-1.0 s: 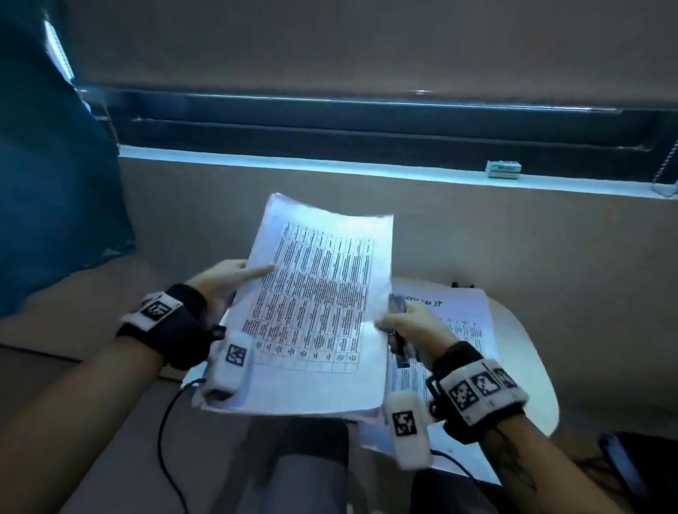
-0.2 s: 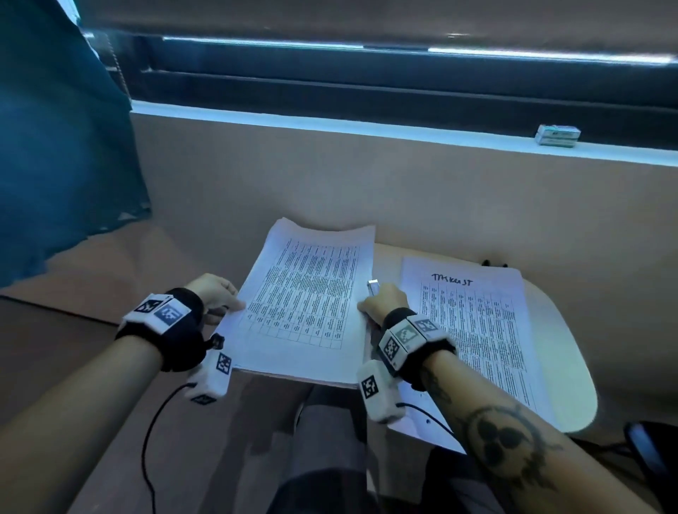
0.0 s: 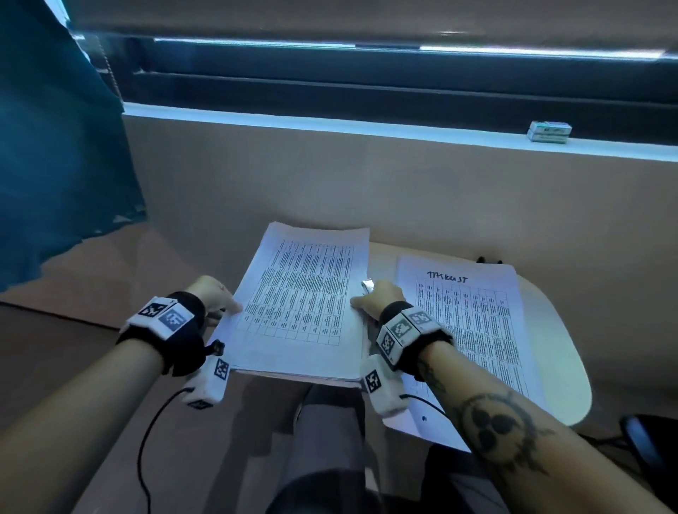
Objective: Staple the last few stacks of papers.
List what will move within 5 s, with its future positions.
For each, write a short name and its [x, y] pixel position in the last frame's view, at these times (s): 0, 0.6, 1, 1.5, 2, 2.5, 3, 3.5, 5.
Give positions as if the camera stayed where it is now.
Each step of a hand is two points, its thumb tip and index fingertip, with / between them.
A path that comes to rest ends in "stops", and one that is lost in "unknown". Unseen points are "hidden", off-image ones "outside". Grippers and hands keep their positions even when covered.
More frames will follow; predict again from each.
thick stack of printed papers: [300, 297] [345, 297] stops
sheets headed TASKLIST: [471, 334] [473, 350] [472, 353] [472, 353] [566, 213] [594, 240] [661, 231] [603, 233] [565, 274]
small metal stapler: [368, 288] [535, 325] [532, 329] [530, 327] [630, 249] [626, 305] outside [650, 87] [659, 278]
left hand: [239, 314]/[228, 308] [415, 316]/[391, 315] [407, 321]/[389, 314] [422, 317]/[396, 310] [465, 210]/[473, 204] [524, 169]/[508, 161] [532, 126]/[526, 147] [551, 142]/[533, 151] [509, 124]/[486, 137]
right hand: [355, 301]/[365, 302] [504, 343]/[518, 340] [507, 344]/[527, 350] [505, 345]/[517, 348] [584, 242]/[600, 259] [583, 287]/[606, 310] outside outside/[633, 80] [609, 247]/[629, 267]

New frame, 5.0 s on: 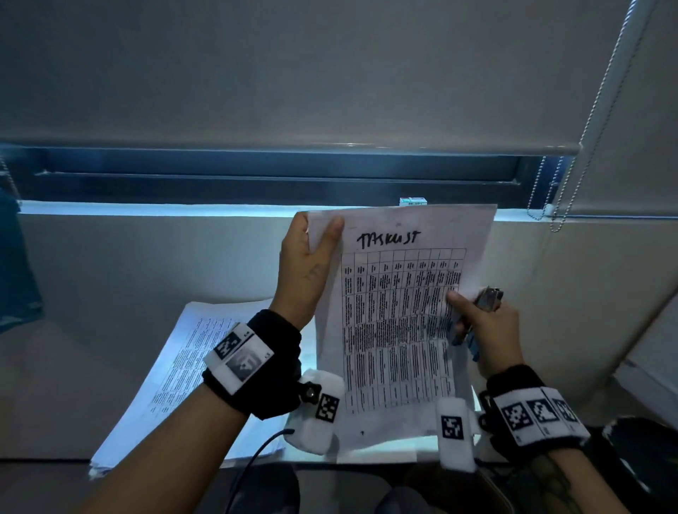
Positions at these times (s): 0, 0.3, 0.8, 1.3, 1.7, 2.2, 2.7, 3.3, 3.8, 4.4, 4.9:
sheets headed TASKLIST: [397, 323] [396, 317] [258, 313] [219, 375] [219, 379] [230, 384] [323, 376] [323, 380] [320, 375] stops
small metal stapler: [482, 313] [484, 312] [341, 366] [287, 382] [287, 389] [286, 392] [382, 391] [388, 399] [342, 361] [324, 377] [324, 377]
left hand: [342, 218]/[334, 225] [347, 341]/[342, 336] [200, 322]/[213, 321] [152, 414]/[143, 405] [148, 418]/[133, 399] [159, 415]/[145, 419] [266, 405]/[261, 401] [266, 406]/[261, 402] [299, 431]/[305, 393] [294, 421]/[304, 393] [310, 436]/[304, 413]
right hand: [449, 294]/[463, 307] [454, 292]/[470, 313] [322, 376]/[324, 374] [274, 406]/[284, 400] [269, 411]/[285, 405] [275, 403]/[286, 402] [369, 401]/[379, 409] [376, 406]/[388, 411] [341, 369]/[343, 340] [345, 413]/[363, 381] [353, 432]/[370, 398]

